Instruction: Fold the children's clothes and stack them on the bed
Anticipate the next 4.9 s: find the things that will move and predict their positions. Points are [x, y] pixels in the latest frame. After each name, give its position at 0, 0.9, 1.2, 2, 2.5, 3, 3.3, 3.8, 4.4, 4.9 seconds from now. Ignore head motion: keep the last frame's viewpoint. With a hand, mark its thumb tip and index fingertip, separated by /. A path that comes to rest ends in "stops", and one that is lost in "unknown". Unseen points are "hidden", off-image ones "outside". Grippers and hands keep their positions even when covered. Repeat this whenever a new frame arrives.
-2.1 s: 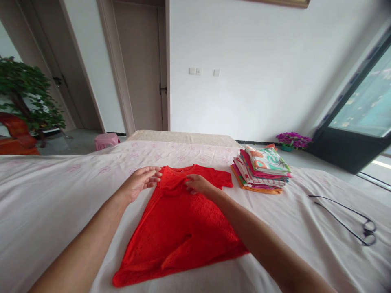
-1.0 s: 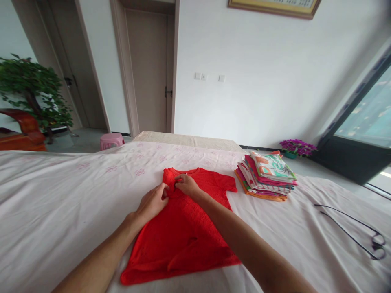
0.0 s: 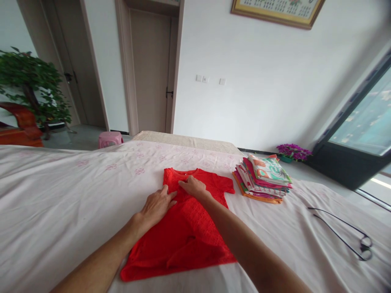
red child's T-shirt: [185, 218] [184, 217] [199, 215] [209, 205] [192, 196] [187, 155] [183, 187] [172, 194] stops
left hand: [174, 201]/[177, 195] [142, 228]/[142, 230] [178, 217]/[180, 216] [229, 254]/[232, 235] [167, 203]/[173, 199] [147, 154]/[151, 153] [143, 186]/[149, 187] [128, 194]/[139, 194] [162, 187]/[159, 178] [138, 176]/[138, 177]
right hand: [182, 183]/[186, 184] [186, 177]/[187, 168] [200, 163]/[198, 157] [226, 178]/[224, 174] [222, 184]/[221, 185] [225, 152]/[224, 149] [217, 201]/[218, 198] [220, 197]/[217, 196] [211, 182]/[210, 182] [207, 177]/[207, 175]

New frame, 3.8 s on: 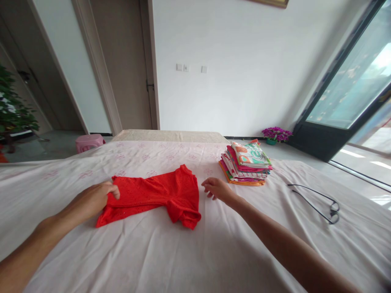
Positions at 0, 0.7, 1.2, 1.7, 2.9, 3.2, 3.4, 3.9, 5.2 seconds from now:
red child's T-shirt: [156, 193] [158, 191] [154, 192] [156, 189] [155, 189] [154, 189] [152, 189] [150, 192] [147, 194]
left hand: [102, 201]/[117, 200] [144, 188]/[141, 178] [114, 181]/[115, 181] [109, 186]/[107, 182] [111, 203]/[108, 200] [113, 205]/[108, 198] [114, 194]/[106, 186] unknown
right hand: [205, 188]/[202, 188] [196, 174]/[195, 174] [191, 170]/[192, 168] [189, 174]/[191, 167] [193, 176]/[196, 171] [184, 176]/[183, 174] [160, 197]/[158, 193] [165, 200]/[158, 204] [199, 202]/[189, 199]

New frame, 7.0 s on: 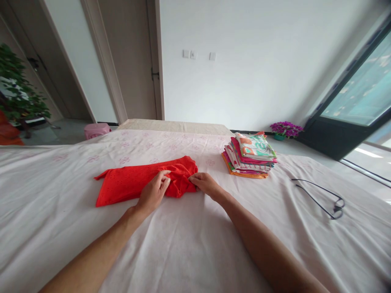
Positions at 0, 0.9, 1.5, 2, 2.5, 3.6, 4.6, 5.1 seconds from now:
left hand: [168, 180]/[170, 173] [164, 195]/[168, 193] [156, 213]/[168, 213] [172, 205]/[171, 212] [164, 177]/[164, 177] [162, 205]/[170, 200] [162, 211]/[169, 213] [178, 210]/[176, 217]
right hand: [189, 179]/[193, 186] [192, 193]/[184, 190] [200, 214]/[192, 218] [195, 202]/[188, 204] [193, 181]/[188, 171] [195, 193]/[183, 180] [189, 206]/[187, 208] [191, 183]/[190, 186]

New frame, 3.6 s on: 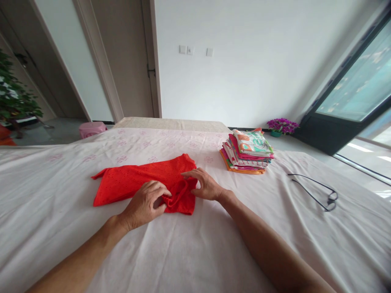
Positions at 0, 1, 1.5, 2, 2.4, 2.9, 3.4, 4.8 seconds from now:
left hand: [161, 202]/[169, 197] [161, 208]/[168, 210] [177, 207]/[175, 214] [166, 171]/[167, 164] [134, 188]/[136, 169] [131, 174]/[134, 178] [133, 179]/[135, 167] [162, 174]/[155, 165]
right hand: [194, 190]/[182, 177] [188, 202]/[186, 205] [190, 180]/[188, 183] [174, 168]/[173, 157] [179, 169]/[182, 159] [180, 169]/[181, 159] [179, 172]/[177, 162] unknown

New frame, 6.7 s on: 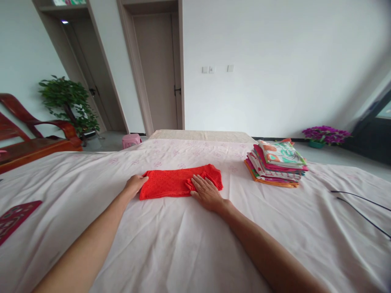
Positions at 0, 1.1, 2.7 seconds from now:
red child's T-shirt: [179, 182] [180, 181] [192, 180]

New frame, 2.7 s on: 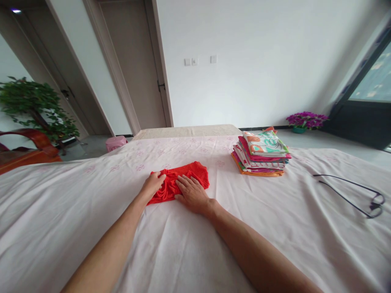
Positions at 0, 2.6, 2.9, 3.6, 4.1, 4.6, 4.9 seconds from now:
red child's T-shirt: [176, 181] [192, 173] [194, 173] stops
left hand: [164, 176]/[163, 175] [186, 187]/[189, 173] [193, 188]/[197, 175] [189, 177]/[187, 168] [188, 180]/[180, 169] [186, 178]/[182, 170] [193, 190]/[193, 182]

